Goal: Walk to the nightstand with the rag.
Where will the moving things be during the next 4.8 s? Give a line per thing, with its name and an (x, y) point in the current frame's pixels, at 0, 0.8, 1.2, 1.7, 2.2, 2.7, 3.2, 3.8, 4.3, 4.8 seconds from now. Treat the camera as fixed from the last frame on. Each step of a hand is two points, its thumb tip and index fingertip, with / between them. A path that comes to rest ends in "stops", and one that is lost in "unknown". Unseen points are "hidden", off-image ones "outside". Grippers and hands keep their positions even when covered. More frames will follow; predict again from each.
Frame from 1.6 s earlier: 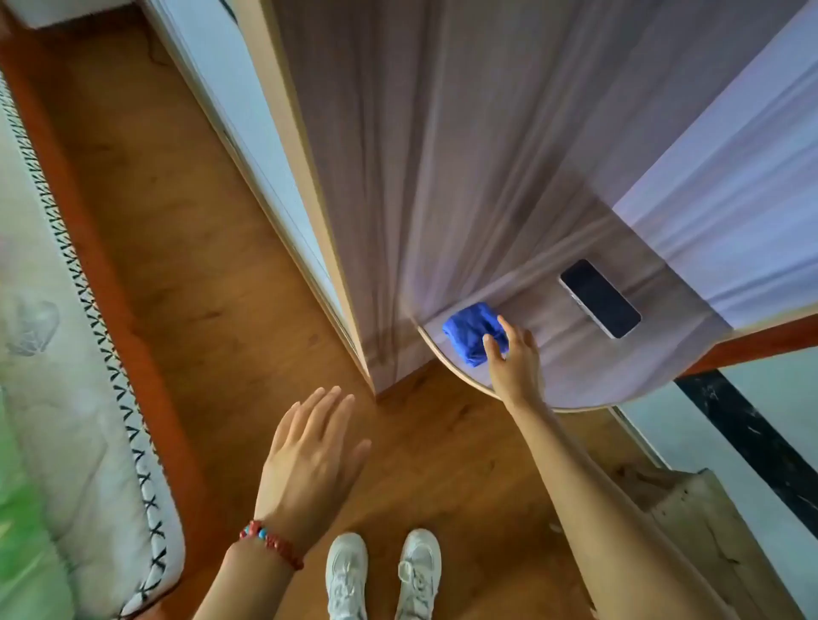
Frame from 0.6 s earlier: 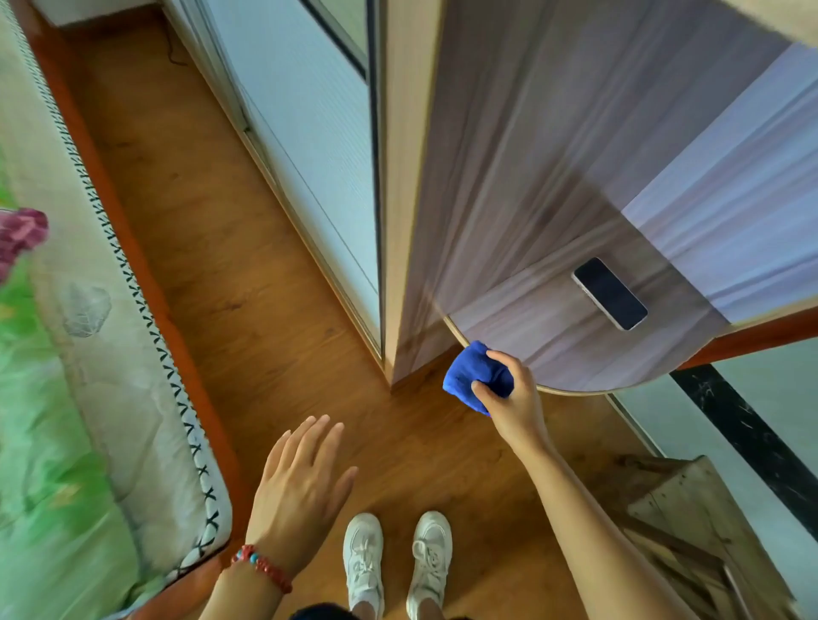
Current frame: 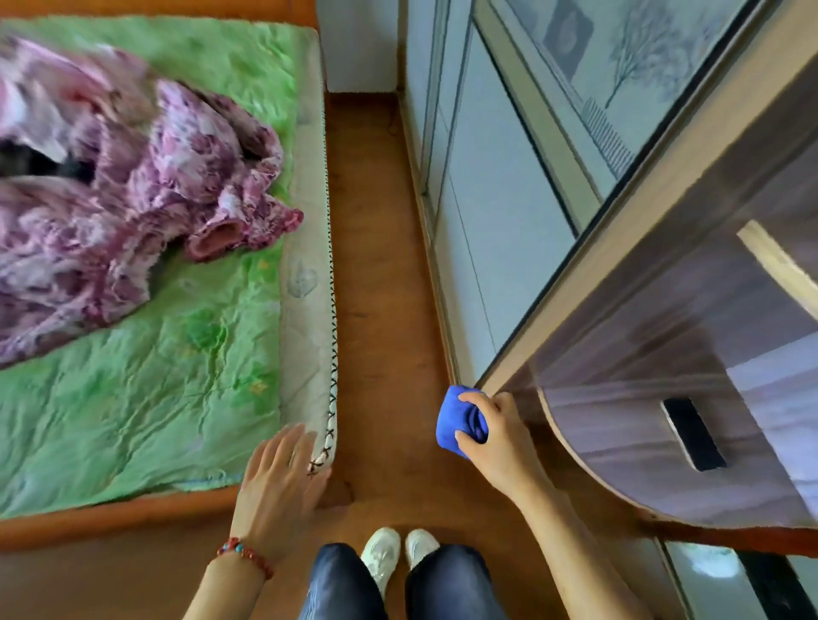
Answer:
blue rag: (461, 421) outside outside outside outside hidden hidden hidden outside outside
left hand: (327, 444)/(305, 453) outside outside unknown
right hand: (458, 431)/(459, 395) outside outside outside outside unknown

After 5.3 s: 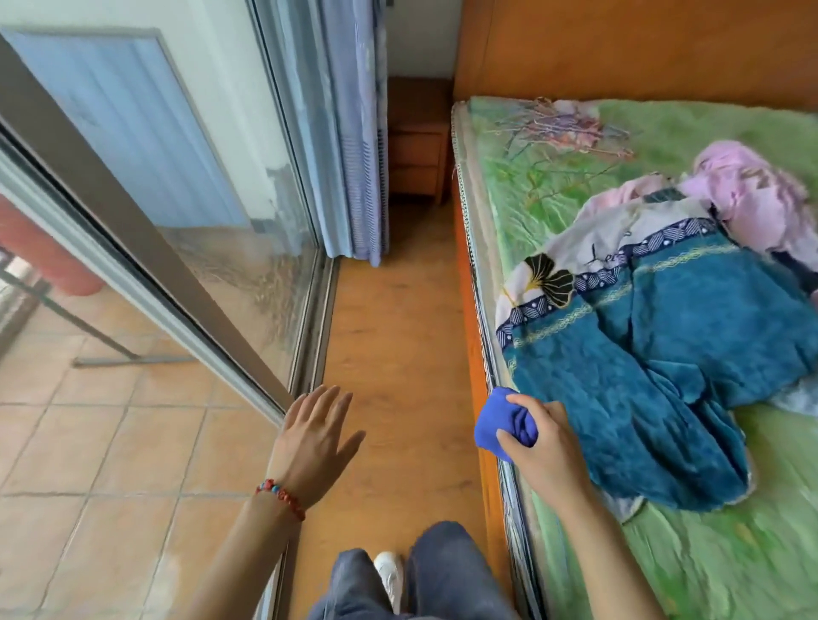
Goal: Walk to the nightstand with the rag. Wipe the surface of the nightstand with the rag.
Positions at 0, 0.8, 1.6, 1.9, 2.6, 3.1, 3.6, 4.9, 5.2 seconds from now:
blue rag: (505, 423) (481, 161) (466, 64) (475, 45) (446, 52) (439, 96) (439, 109) (436, 99) (436, 102)
left hand: (368, 413)/(341, 409) (409, 141)/(388, 158) (421, 61)/(413, 58) (435, 25)/(422, 48) (408, 41)/(396, 61) (416, 80)/(408, 95) (419, 116)/(413, 118) stops
right hand: (502, 431)/(504, 400) (479, 164)/(480, 147) (464, 66)/(467, 54) (473, 47)/(475, 36) (445, 52)/(447, 47) (440, 97)/(442, 93) (434, 110)/(438, 105) (429, 98)/(438, 97) (429, 102)/(439, 100)

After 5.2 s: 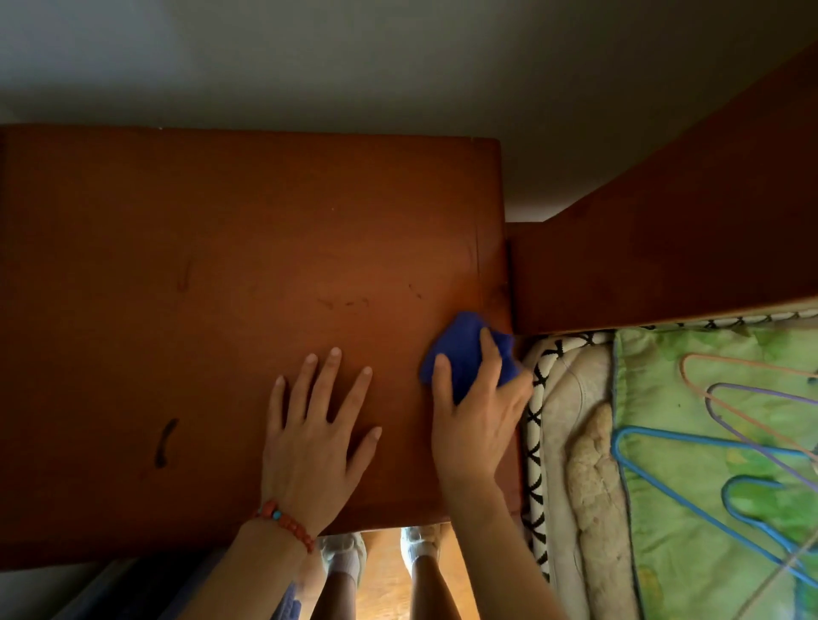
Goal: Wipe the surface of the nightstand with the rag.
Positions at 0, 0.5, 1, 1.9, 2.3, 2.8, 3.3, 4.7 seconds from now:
blue rag: (467, 355) (464, 300) (464, 218) (463, 162) (461, 152) (422, 170) (421, 249) (438, 445)
left hand: (377, 421)/(361, 371) (355, 336)/(333, 292) (370, 332)/(348, 281) (325, 259)/(298, 225) (313, 277)/(292, 243) (313, 277)/(289, 247) (327, 330)/(309, 297) (344, 446)/(329, 393)
right hand: (435, 353)/(480, 327) (432, 300)/(479, 284) (445, 208)/(486, 194) (440, 155)/(479, 132) (436, 147)/(475, 124) (393, 175)/(430, 138) (390, 252)/(425, 209) (404, 451)/(435, 404)

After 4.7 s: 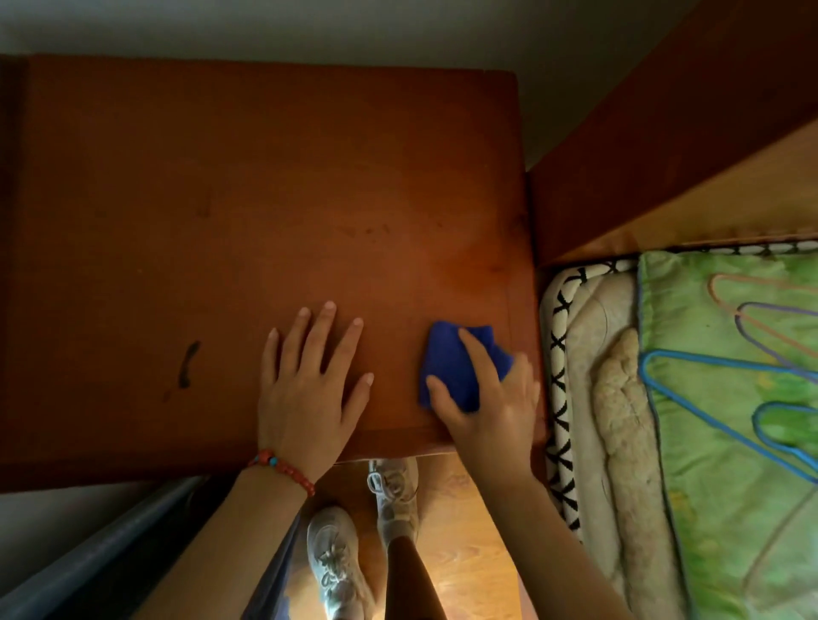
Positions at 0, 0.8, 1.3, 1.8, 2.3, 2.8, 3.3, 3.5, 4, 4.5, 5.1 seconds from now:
blue rag: (461, 366) (455, 383) (434, 419) (412, 423) (401, 382) (395, 306) (387, 194) (387, 116) (386, 87) (371, 82) (334, 120)
left hand: (366, 369)/(350, 322) (354, 430)/(339, 379) (296, 452)/(279, 399) (295, 441)/(280, 390) (318, 365)/(304, 320) (324, 327)/(307, 285) (321, 279)/(303, 239) (320, 277)/(305, 238) (302, 204)/(284, 174) (271, 216)/(258, 182) (236, 269)/(228, 239)
right hand: (428, 370)/(457, 327) (422, 391)/(454, 350) (403, 426)/(436, 383) (377, 429)/(412, 386) (365, 390)/(394, 347) (362, 310)/(389, 275) (355, 194)/(385, 163) (356, 121)/(389, 86) (355, 86)/(386, 54) (340, 80)/(376, 49) (301, 127)/(333, 88)

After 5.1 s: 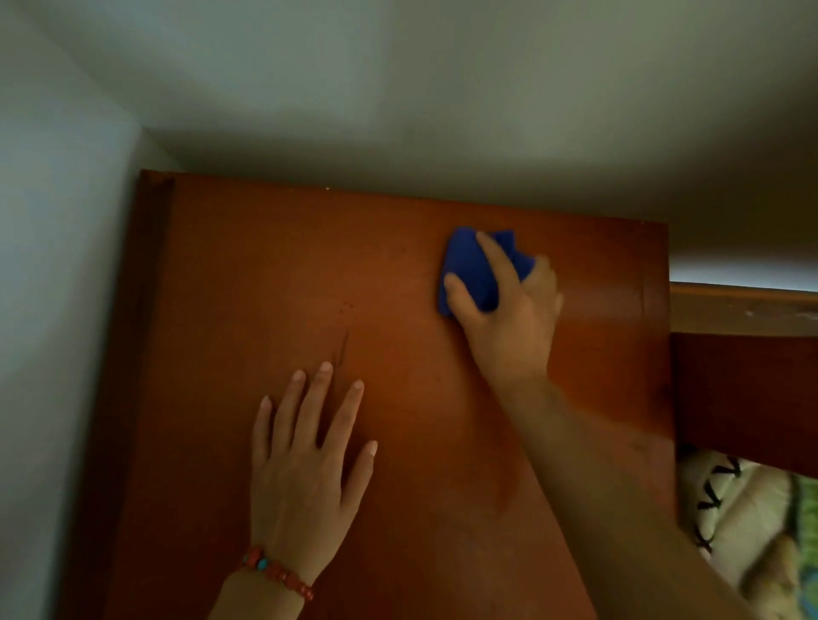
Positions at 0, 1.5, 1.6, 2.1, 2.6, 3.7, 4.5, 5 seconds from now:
blue rag: (482, 270) (473, 498) (472, 577) (468, 601) (443, 600) (419, 425) (420, 339) (399, 252)
left hand: (371, 433)/(353, 381) (373, 542)/(352, 477) (373, 552)/(351, 484) (345, 602)/(326, 531) outside/(255, 550) (314, 486)/(300, 426) (346, 445)/(326, 389) (355, 417)/(337, 368)
right hand: (448, 276)/(483, 234) (438, 510)/(472, 457) (434, 587)/(464, 528) (432, 617)/(462, 553) (404, 610)/(442, 551) (379, 438)/(417, 392) (387, 343)/(416, 302) (363, 257)/(395, 214)

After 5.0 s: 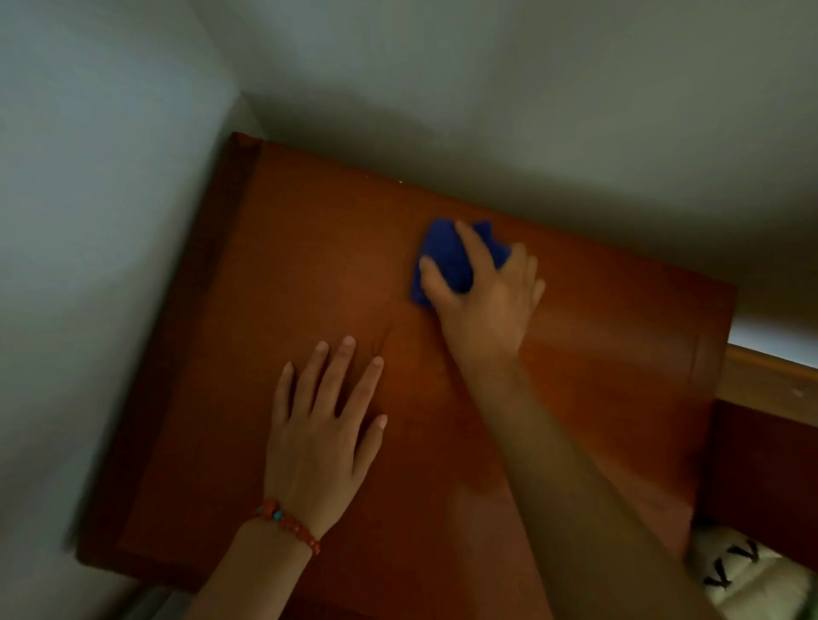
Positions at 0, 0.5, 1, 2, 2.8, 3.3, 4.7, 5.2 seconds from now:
blue rag: (456, 260) (416, 208) (410, 252) (374, 396) (333, 451) (262, 550) (313, 341) (332, 277)
left hand: (380, 409)/(371, 358) (336, 395)/(322, 350) (329, 402)/(312, 352) (259, 505)/(248, 448) (233, 571)/(226, 506) (184, 600)/(177, 538) (248, 540)/(230, 485) (344, 471)/(314, 425)
right hand: (421, 257)/(460, 221) (389, 213)/(423, 170) (377, 267)/(408, 221) (337, 411)/(375, 361) (296, 457)/(333, 411) (219, 567)/(263, 510) (279, 361)/(307, 304) (303, 294)/(325, 237)

